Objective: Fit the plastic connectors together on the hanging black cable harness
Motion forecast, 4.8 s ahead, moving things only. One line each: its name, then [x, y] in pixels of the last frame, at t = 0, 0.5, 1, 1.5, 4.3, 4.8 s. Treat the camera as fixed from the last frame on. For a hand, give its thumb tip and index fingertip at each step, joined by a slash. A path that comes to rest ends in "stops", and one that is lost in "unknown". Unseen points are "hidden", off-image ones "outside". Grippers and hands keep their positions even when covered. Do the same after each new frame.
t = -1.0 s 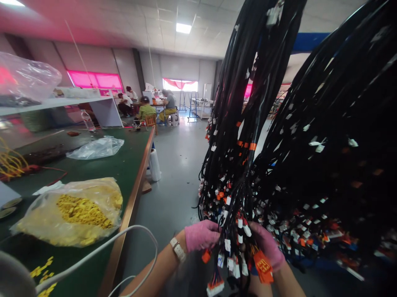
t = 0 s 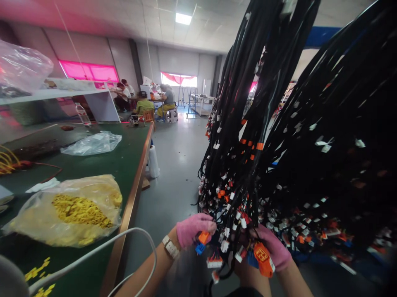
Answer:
left hand: [215, 227]/[211, 234] [225, 238]/[223, 243] [217, 221]/[213, 230] [218, 218]/[215, 228] [223, 219]/[220, 216] [228, 225]/[223, 226]
right hand: [251, 236]/[249, 232] [245, 228]/[236, 225] [249, 235]/[243, 231] [251, 231]/[241, 231] unknown

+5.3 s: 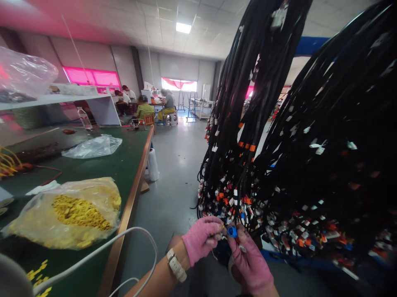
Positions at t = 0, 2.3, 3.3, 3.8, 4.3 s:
left hand: [225, 229]/[220, 225] [223, 237]/[227, 238] [229, 243]/[225, 241] [215, 221]/[214, 216] [217, 223]/[216, 215]
right hand: [240, 232]/[241, 225] [236, 235]/[238, 226] [234, 235]/[236, 234] [233, 248]/[235, 232] [232, 232]/[232, 235]

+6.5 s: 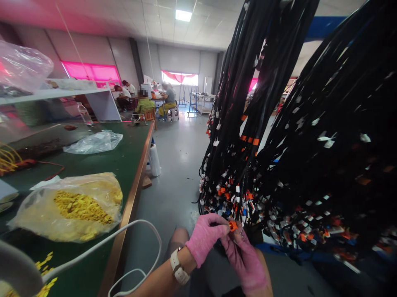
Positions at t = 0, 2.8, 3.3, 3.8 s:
left hand: [229, 230]/[230, 229] [224, 214]/[221, 217] [225, 220]/[222, 218] [227, 224]/[229, 223]

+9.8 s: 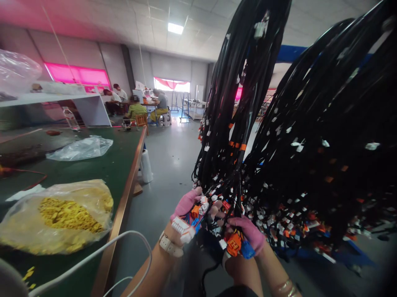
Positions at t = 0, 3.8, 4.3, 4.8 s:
black cable harness with connectors: [236, 177] [265, 177] [257, 180] [256, 178]
black cable harness with connectors: hidden [237, 170] [216, 184] [207, 184]
right hand: [227, 218]/[228, 223] [233, 165]/[235, 171] [203, 195]/[206, 200] [213, 193]/[203, 194]

